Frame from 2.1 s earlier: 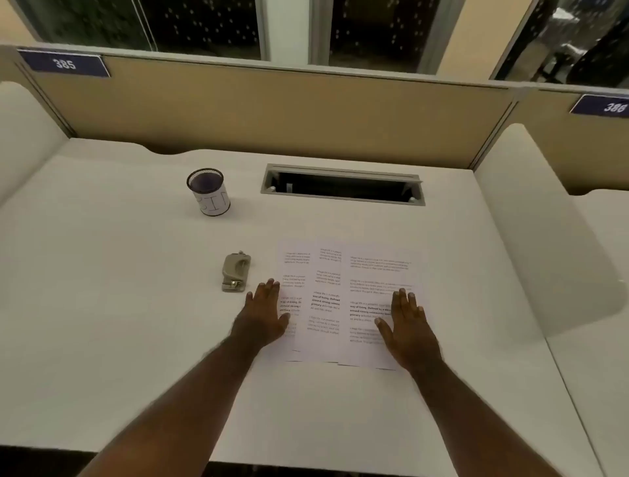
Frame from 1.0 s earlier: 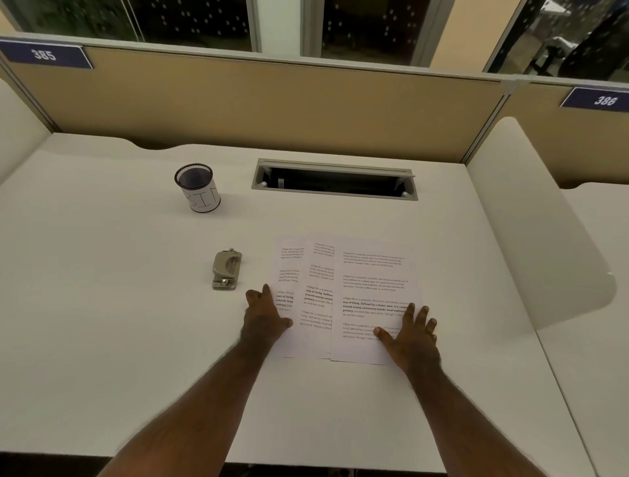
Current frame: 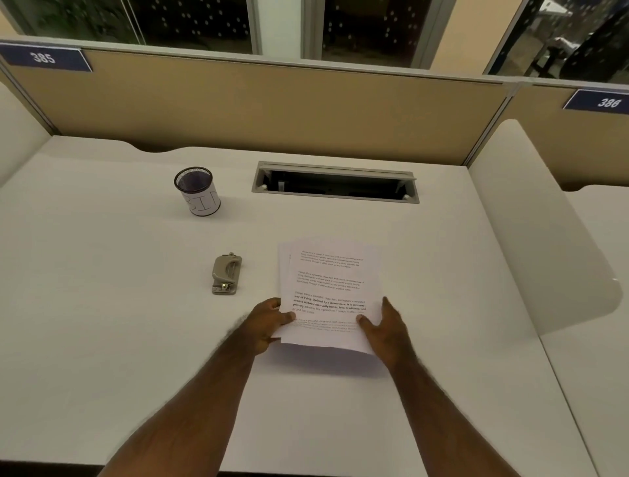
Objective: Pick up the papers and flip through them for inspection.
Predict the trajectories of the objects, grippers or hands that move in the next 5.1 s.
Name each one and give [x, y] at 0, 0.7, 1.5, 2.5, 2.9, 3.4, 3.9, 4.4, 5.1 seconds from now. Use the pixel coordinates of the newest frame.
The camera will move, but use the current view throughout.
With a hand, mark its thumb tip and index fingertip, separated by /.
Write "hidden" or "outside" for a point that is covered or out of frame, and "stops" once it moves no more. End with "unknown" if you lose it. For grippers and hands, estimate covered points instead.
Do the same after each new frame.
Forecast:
stack of printed white papers: [330, 295] [331, 285] [342, 266] [321, 249] [339, 270] [335, 269] [337, 276] [348, 271] [337, 268]
left hand: [295, 316]/[296, 306] [292, 282]/[295, 271] [317, 267]/[318, 249] [299, 254]/[299, 243] [266, 252]/[274, 247] [280, 267]/[284, 253] [281, 275]/[284, 266] [292, 286]/[298, 277] [310, 268]/[313, 256]
right hand: [360, 316]/[387, 299] [373, 299]/[369, 286] [367, 278]/[371, 263] [381, 292]/[394, 285] [385, 297]/[385, 283] [389, 281]/[389, 273] [389, 288]/[392, 279] [372, 286]/[375, 272] [368, 278]/[366, 271]

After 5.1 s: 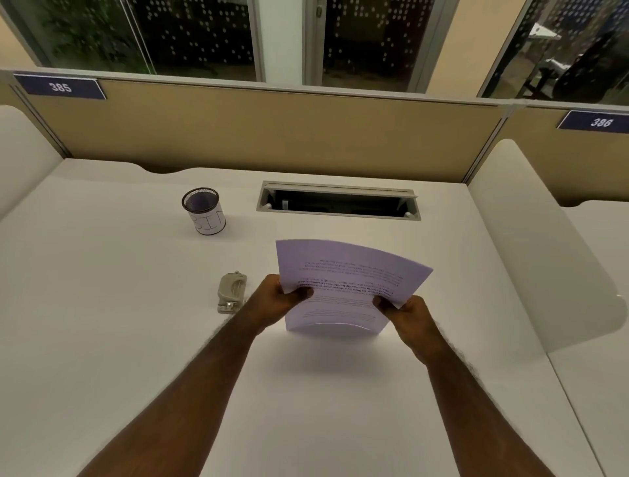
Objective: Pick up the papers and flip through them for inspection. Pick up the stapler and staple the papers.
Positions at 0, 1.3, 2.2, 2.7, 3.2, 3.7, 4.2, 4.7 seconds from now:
stack of printed white papers: [342, 286] [336, 284] [326, 301] [342, 307] [331, 314] stops
metal hole punch (stapler): [232, 292] [232, 292] [232, 292] [232, 292] [234, 289] [269, 298] [282, 302] [284, 304]
left hand: [315, 287]/[318, 275] [280, 278]/[281, 266] [296, 326]/[295, 311] [254, 330]/[258, 338] [230, 286]/[228, 294] [268, 295]/[267, 296] [283, 298]/[276, 292] [285, 306]/[283, 306]
right hand: [373, 296]/[371, 289] [394, 292]/[391, 284] [361, 313]/[356, 313] [364, 314]/[363, 309] [358, 313]/[357, 311] stops

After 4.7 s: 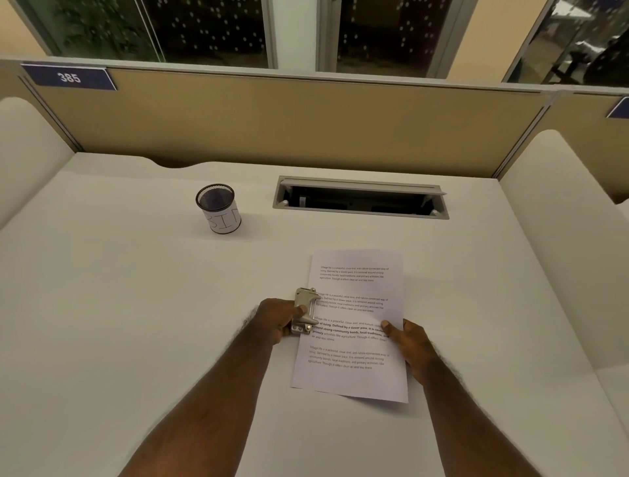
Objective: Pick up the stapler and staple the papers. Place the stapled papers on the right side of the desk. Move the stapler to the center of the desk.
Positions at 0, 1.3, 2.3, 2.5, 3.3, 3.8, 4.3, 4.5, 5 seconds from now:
stack of printed white papers: [353, 321] [360, 326] [391, 284] [389, 282] [433, 276] [433, 288] stops
metal hole punch (stapler): [306, 311] [248, 309] stops
left hand: [306, 312]/[303, 312] [239, 307]/[233, 308] [346, 277]/[353, 263] [340, 278]/[351, 266] [393, 267]/[387, 249] [397, 279]/[392, 264] [376, 275]/[375, 267] [316, 279]/[322, 270] [266, 302]/[284, 286]
right hand: [382, 323]/[380, 320] [388, 328]/[386, 326] [423, 301]/[421, 297] [419, 303]/[418, 297] [468, 290]/[474, 277] [471, 295]/[480, 278] [452, 290]/[454, 275] [402, 297]/[400, 279] [326, 315]/[316, 297]

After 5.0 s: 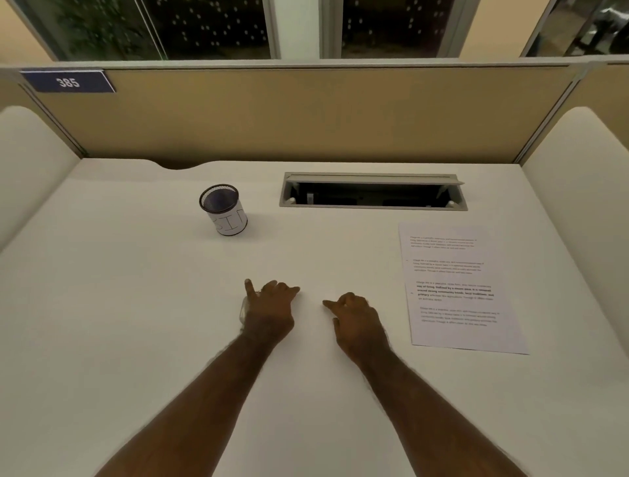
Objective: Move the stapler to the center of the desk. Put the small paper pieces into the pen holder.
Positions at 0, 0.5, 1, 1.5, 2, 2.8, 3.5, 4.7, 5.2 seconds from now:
left hand: [275, 307]/[294, 289] [287, 317]/[300, 305] [298, 341]/[295, 339] [283, 345]/[287, 353] [283, 340]/[287, 348] [226, 272]/[234, 273] [201, 193]/[207, 192] [220, 311]/[215, 286] [222, 311]/[218, 290]
right hand: [339, 319]/[327, 299] [332, 337]/[324, 325] [318, 340]/[317, 341] [324, 335]/[319, 330] [319, 335]/[319, 335] [329, 274]/[332, 284] [227, 188]/[228, 200] [330, 322]/[325, 318] [321, 341]/[322, 344]

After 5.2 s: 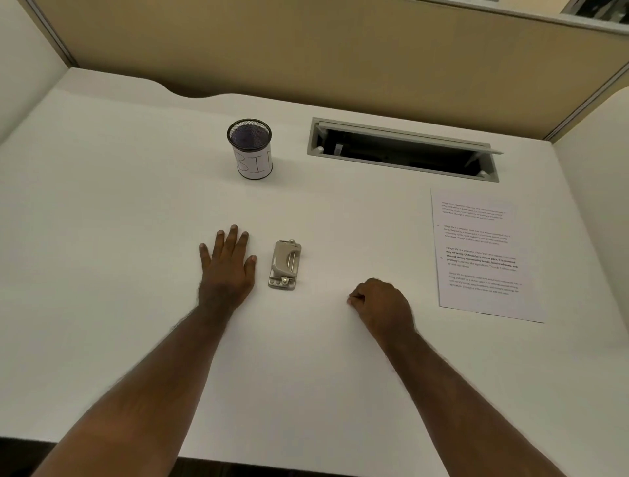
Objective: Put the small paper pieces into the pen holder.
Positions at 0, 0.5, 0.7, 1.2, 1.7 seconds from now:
right hand: [353, 296]/[352, 299] [357, 293]/[353, 287] [354, 293]/[353, 288] [381, 298]/[382, 307] [345, 217]/[343, 225]

